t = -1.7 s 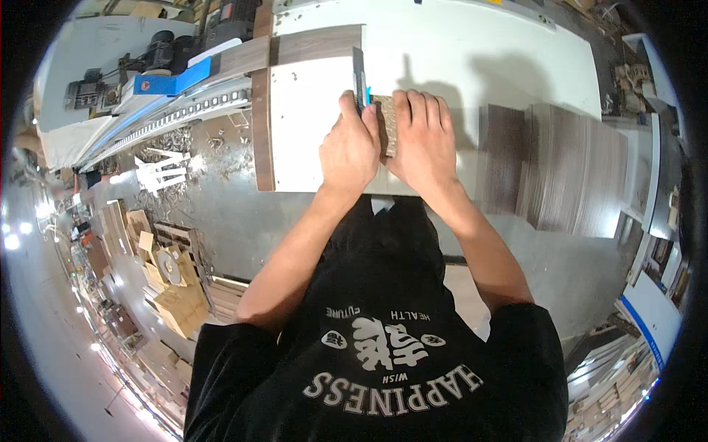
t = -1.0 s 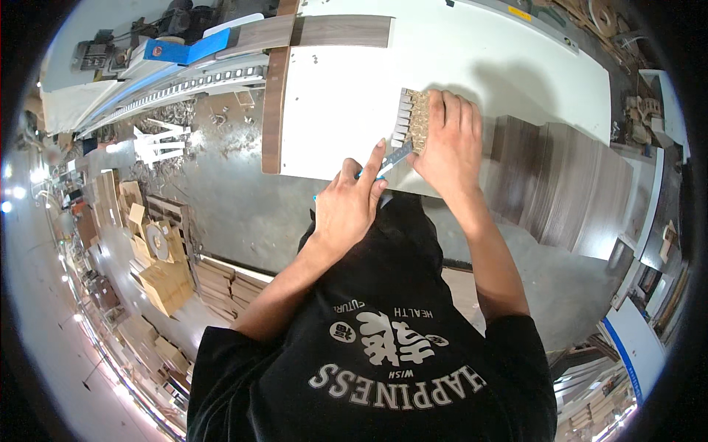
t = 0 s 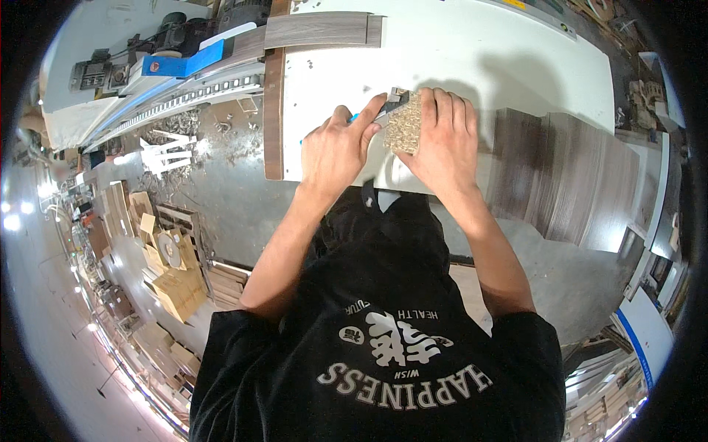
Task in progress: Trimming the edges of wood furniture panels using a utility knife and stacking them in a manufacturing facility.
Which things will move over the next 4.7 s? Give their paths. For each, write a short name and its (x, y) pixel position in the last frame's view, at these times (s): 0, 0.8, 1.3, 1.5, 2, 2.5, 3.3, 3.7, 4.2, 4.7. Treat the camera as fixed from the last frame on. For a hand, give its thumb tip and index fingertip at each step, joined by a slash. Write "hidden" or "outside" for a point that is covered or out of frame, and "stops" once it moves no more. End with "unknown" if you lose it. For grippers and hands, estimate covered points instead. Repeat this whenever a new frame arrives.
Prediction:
blue utility knife: (373, 112) (380, 99) (359, 102) (354, 119) (336, 122) stops
stack of grey wood-grain panels: (410, 124) (413, 123) (412, 130) (406, 129) (395, 124) (449, 168) (515, 162) (529, 157) stops
left hand: (378, 127)/(382, 97) (377, 114)/(378, 88) (358, 111)/(358, 96) (362, 135)/(349, 103) (402, 150)/(400, 97) (434, 174)/(439, 130) (483, 130)/(478, 130) (493, 116)/(486, 117) (499, 127)/(486, 122) (427, 143)/(441, 154)
right hand: (405, 144)/(424, 91) (403, 140)/(423, 86) (401, 141)/(423, 89) (398, 143)/(420, 90) (391, 146)/(414, 96) (433, 106)/(461, 56) (527, 249)/(529, 246) (512, 241)/(516, 235) (515, 237)/(523, 228) (484, 278)/(487, 270)

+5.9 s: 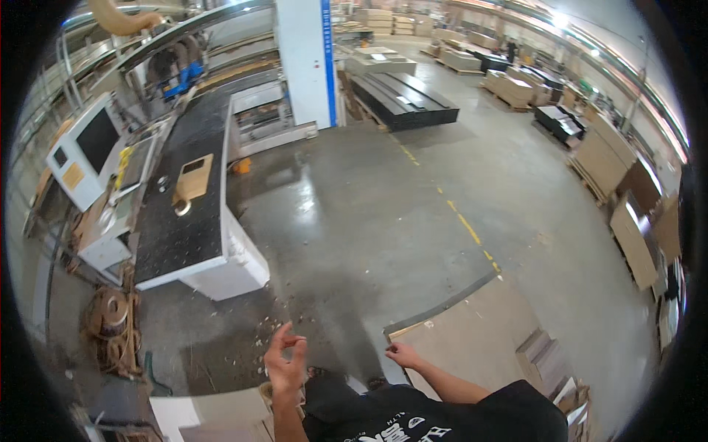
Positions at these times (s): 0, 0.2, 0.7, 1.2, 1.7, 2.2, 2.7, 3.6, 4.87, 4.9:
clear water bottle with black flip lid: (171, 193) (171, 193) (171, 193) (171, 191) (162, 204) (171, 273) (91, 202) (74, 138) (45, 188) (46, 189)
left hand: (304, 340)/(289, 324) (258, 295)/(254, 285) (202, 263)/(199, 259) (204, 282)/(198, 288) (205, 256)/(185, 265) (188, 269)/(170, 287) (92, 230)/(67, 228) (52, 124)/(44, 103) unknown
right hand: (384, 354)/(387, 350) (364, 337)/(368, 333) (245, 248)/(248, 231) (169, 206)/(179, 179) (168, 222)/(163, 196) (182, 265)/(150, 247) (179, 272)/(167, 267) (117, 241)/(81, 240) (91, 211)/(30, 203) (90, 209)/(29, 201)

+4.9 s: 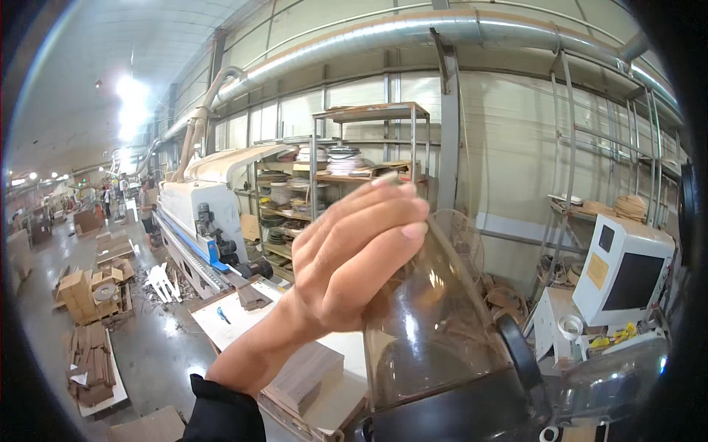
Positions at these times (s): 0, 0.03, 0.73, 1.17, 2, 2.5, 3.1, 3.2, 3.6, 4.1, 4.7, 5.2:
clear water bottle with black flip lid: (434, 331) (433, 334) outside outside (571, 416) (545, 423) (545, 423) (545, 423) (545, 423) hidden hidden hidden
left hand: (445, 271)/(423, 234) (442, 278)/(419, 240) outside outside outside outside outside/(235, 431) (228, 436)/(227, 420) (214, 406)/(212, 392) (211, 353)/(213, 346) (226, 308)/(236, 293) (242, 305)/(259, 293)
right hand: (452, 394)/(468, 273) (451, 394)/(468, 270) outside/(473, 425) outside (560, 423)/(574, 421) (565, 430)/(574, 429) (229, 400)/(229, 391) (192, 393)/(187, 382) (173, 327)/(176, 322) (215, 315)/(218, 307) (212, 328)/(226, 327) (208, 332)/(223, 336)

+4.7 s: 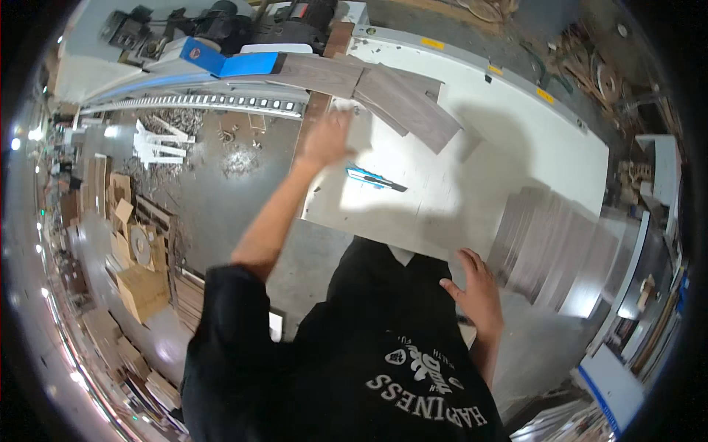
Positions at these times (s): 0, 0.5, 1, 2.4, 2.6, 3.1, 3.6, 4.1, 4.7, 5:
stack of grey wood-grain panels: (396, 99) (379, 94) (389, 95) (371, 87) (380, 78) (383, 93) (393, 102) (399, 109) (438, 159) (451, 163)
left hand: (353, 154)/(349, 107) (361, 114)/(379, 69) (367, 99)/(388, 68) (351, 71)/(354, 31) (391, 87)/(400, 46) (370, 94)/(382, 66) (375, 104)/(387, 70) (374, 121)/(385, 84) (416, 179)/(433, 138) (399, 162)/(392, 118)
right hand: (447, 281)/(462, 252) (427, 277)/(449, 258) (426, 266)/(448, 249) (415, 153)/(416, 106) (397, 130)/(406, 99) (354, 121)/(359, 131) (398, 111)/(377, 104) (419, 120)/(392, 109) (454, 215)/(462, 217) (482, 199)/(502, 192)

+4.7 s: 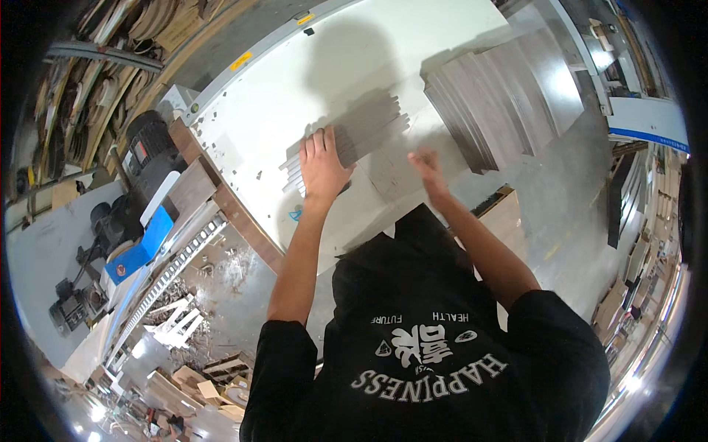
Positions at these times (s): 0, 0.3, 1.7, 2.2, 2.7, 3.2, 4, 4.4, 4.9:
blue utility knife: (297, 214) (297, 214) (297, 214) (297, 214) (297, 214) (297, 214) (297, 214) (297, 214) (330, 198)
stack of grey wood-grain panels: (348, 138) (358, 131) (357, 131) (345, 129) (345, 133) (411, 115) (376, 148) (372, 148) (379, 155)
left hand: (353, 165)/(329, 125) (326, 172)/(284, 148) (354, 161)/(320, 121) (339, 167)/(306, 124) (354, 158)/(330, 117) (406, 159)/(358, 119) (396, 173)/(349, 134) (380, 187)/(336, 151) (365, 209)/(317, 189)
right hand: (409, 157)/(417, 147) (415, 125)/(425, 98) (406, 284)/(391, 239) (510, 391)/(496, 383) (465, 228)/(447, 193) (446, 139)/(433, 68) (393, 176)/(376, 122) stops

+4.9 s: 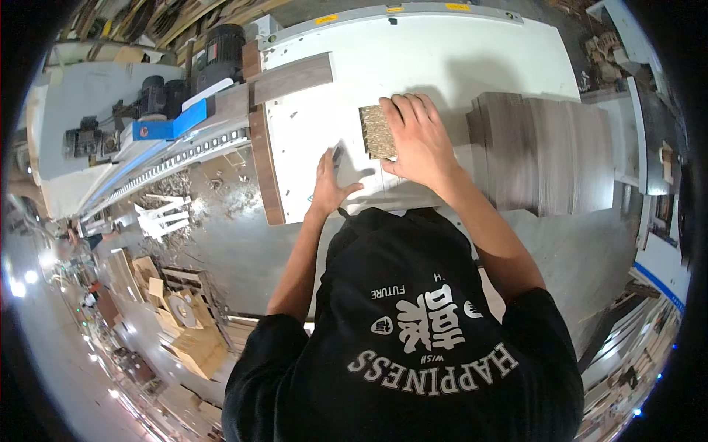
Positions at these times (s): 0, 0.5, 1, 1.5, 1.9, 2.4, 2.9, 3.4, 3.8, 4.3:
blue utility knife: (334, 158) (325, 174) (325, 174) (325, 174) (325, 174) (325, 174) (325, 174) (324, 185) (321, 164) (352, 112)
stack of grey wood-grain panels: (384, 131) (394, 134) (379, 139) (382, 132) (388, 132) (396, 132) (411, 131) (391, 129) (385, 132) (381, 134)
left hand: (361, 185)/(330, 147) (397, 166)/(365, 113) (393, 166)/(386, 151) (396, 163)/(390, 149) (398, 159)/(393, 145) (393, 164)/(376, 131) (401, 161)/(376, 120) (368, 166)/(348, 149) (331, 171)/(319, 173) (340, 95)/(363, 95)
right hand: (388, 156)/(387, 100) (438, 124)/(440, 82) (422, 121)/(406, 117) (419, 119)/(407, 115) (419, 119)/(406, 116) (439, 122)/(421, 108) (435, 134)/(442, 93) (388, 158)/(390, 98) (380, 156)/(383, 101) (380, 155)/(384, 101)

